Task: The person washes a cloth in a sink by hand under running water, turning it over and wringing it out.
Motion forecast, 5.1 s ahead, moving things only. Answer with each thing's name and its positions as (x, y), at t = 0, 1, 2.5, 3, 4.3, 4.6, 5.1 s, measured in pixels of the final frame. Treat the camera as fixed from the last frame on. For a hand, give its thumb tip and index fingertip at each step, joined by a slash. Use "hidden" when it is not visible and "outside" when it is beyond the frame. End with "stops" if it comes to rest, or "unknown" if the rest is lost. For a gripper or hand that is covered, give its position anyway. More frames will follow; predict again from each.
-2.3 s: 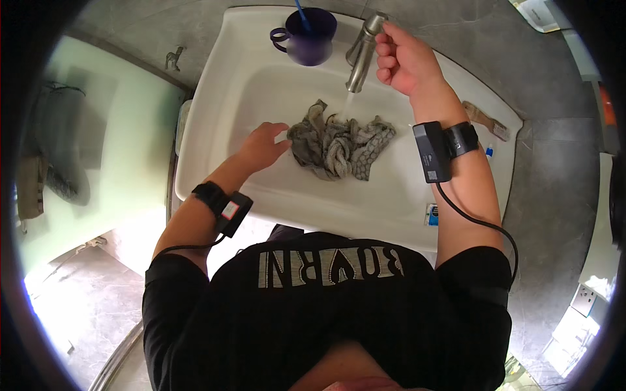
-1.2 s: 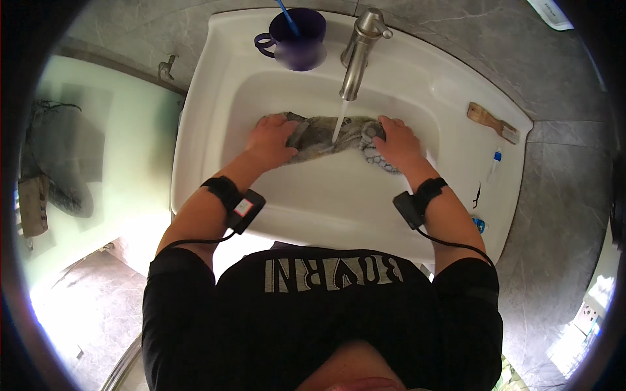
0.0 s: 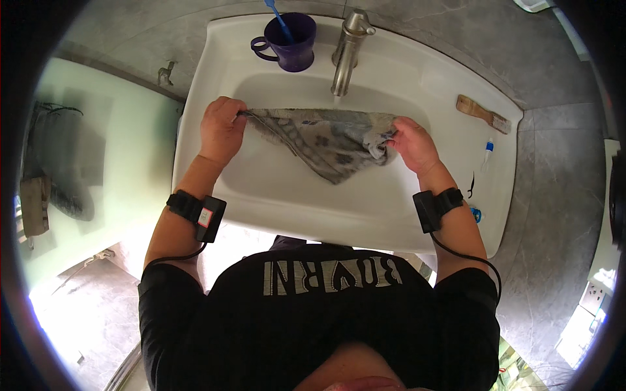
gray patterned cloth: (328, 140) (325, 149) (325, 156) (329, 157) (326, 148) (324, 147) (336, 145)
left hand: (241, 114)/(244, 107) (278, 155)/(276, 156) (301, 146)/(299, 140) (323, 125)/(329, 124) (301, 152)/(294, 146) (298, 128)/(294, 123) (312, 140)/(311, 131)
right hand: (397, 117)/(388, 117) (367, 172)/(366, 166) (344, 148)/(347, 144) (331, 128)/(330, 126) (342, 150)/(342, 143) (346, 143)/(346, 139) (363, 119)/(365, 119)

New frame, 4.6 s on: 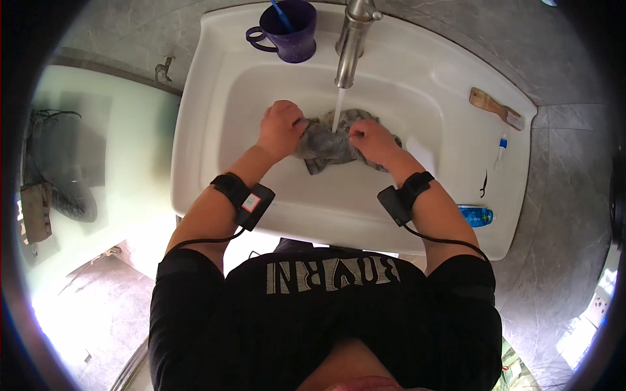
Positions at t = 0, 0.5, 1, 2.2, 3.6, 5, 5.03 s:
gray patterned cloth: (333, 142) (345, 140) (336, 148) (341, 137) (334, 156) (331, 124) (331, 124)
left hand: (305, 121)/(300, 116) (319, 134)/(319, 125) (332, 118)/(338, 121) (326, 110)/(333, 109) (333, 120)/(340, 126) (320, 159)/(303, 162) (321, 161)/(304, 161)
right hand: (355, 138)/(356, 133) (374, 113)/(375, 113) (337, 123)/(342, 124) (352, 110)/(353, 109) (339, 116)/(343, 113) (366, 146)/(377, 146) (364, 145)/(375, 146)

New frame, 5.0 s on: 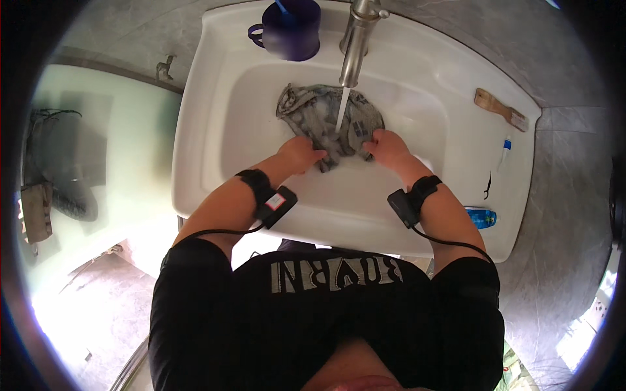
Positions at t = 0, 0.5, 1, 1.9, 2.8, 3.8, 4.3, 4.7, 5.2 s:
gray patterned cloth: (331, 123) (338, 120) (338, 126) (332, 129) (345, 141) (338, 142) (340, 141) (331, 134) (332, 135)
left hand: (321, 161)/(304, 161) (265, 109)/(262, 108) (238, 97)/(243, 83) (297, 120)/(296, 112) (340, 115)/(348, 116) (328, 115)/(332, 111) (328, 118)/(332, 117) (307, 100)/(303, 90) (302, 139)/(295, 132)
right hand: (364, 144)/(376, 144) (407, 119)/(411, 123) (423, 101)/(425, 101) (366, 117)/(368, 110) (352, 115)/(357, 117) (324, 121)/(328, 120) (331, 113)/(339, 115) (365, 109)/(372, 103) (367, 144)/(374, 140)

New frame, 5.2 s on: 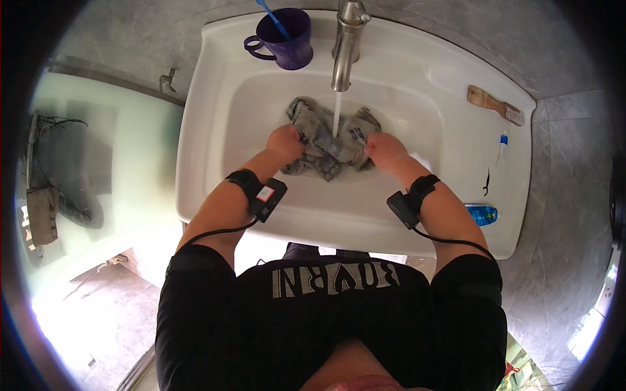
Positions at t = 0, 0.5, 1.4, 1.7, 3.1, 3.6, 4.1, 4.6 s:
gray patterned cloth: (331, 142) (338, 143) (332, 142) (334, 140) (334, 161) (325, 167) (329, 151) (329, 165)
left hand: (301, 146)/(295, 140) (265, 148)/(269, 136) (301, 143)/(302, 136) (307, 132)/(307, 131) (329, 129)/(336, 124) (324, 131)/(330, 129) (320, 127)/(331, 122) (324, 124)/(333, 125)
right hand: (366, 148)/(373, 145) (402, 98)/(402, 96) (371, 126)/(368, 118) (365, 144)/(366, 142) (334, 120)/(340, 117) (320, 130)/(325, 127) (339, 138)/(345, 123) (330, 129)/(340, 130)

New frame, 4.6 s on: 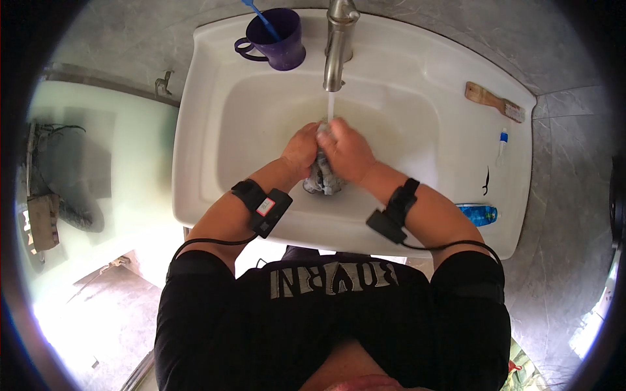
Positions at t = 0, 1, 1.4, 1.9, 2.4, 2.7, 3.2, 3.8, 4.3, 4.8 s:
gray patterned cloth: (324, 166) (333, 138) (339, 150) (336, 145) (337, 156) (335, 147) (324, 159) (339, 155) (331, 137) (331, 136)
left hand: (318, 124)/(327, 124) (303, 165)/(303, 153) (321, 163)/(318, 146) (300, 120)/(305, 121) (301, 155)/(307, 137) (309, 112)/(319, 112) (313, 125)/(328, 123) (323, 130)/(320, 126) (308, 142)/(297, 144) (256, 105)/(260, 103)
right hand: (323, 129)/(334, 129) (360, 159)/(362, 146) (371, 172)/(370, 165) (366, 126)/(367, 121) (373, 145)/(360, 126) (348, 122)/(341, 113) (309, 136)/(318, 134) (343, 113)/(352, 114) (363, 144)/(372, 139) (398, 113)/(393, 114)

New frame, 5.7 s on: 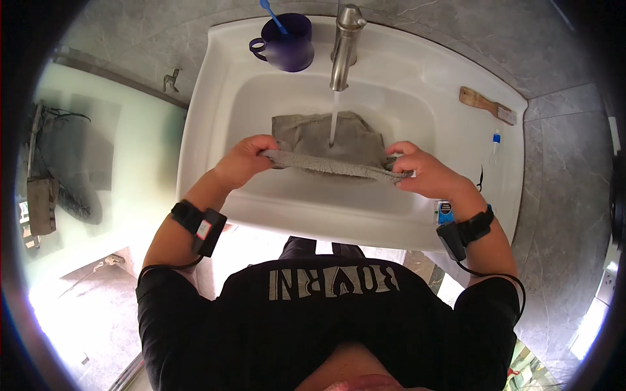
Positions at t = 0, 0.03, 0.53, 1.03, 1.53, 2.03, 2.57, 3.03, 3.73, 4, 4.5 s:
gray patterned cloth: (331, 149) (331, 149) (340, 140) (333, 139) (341, 130) (336, 133) (338, 145) (339, 146) (340, 141) (347, 135) (338, 147)
left hand: (274, 163)/(280, 158) (271, 159)/(277, 154) (280, 108)/(284, 106) (301, 142)/(290, 137) (258, 102)/(256, 101) (262, 133)/(263, 127) (307, 104)/(329, 112) (321, 125)/(332, 127) (312, 137)/(312, 115) (323, 141)/(326, 126) (329, 119)/(339, 128)
right hand: (401, 181)/(396, 173) (403, 179)/(399, 170) (385, 116)/(385, 107) (382, 147)/(390, 128) (411, 117)/(409, 109) (411, 121)/(408, 109) (359, 113)/(344, 115) (333, 116)/(342, 122) (365, 120)/(360, 115) (378, 108)/(370, 102) (338, 118)/(347, 117)

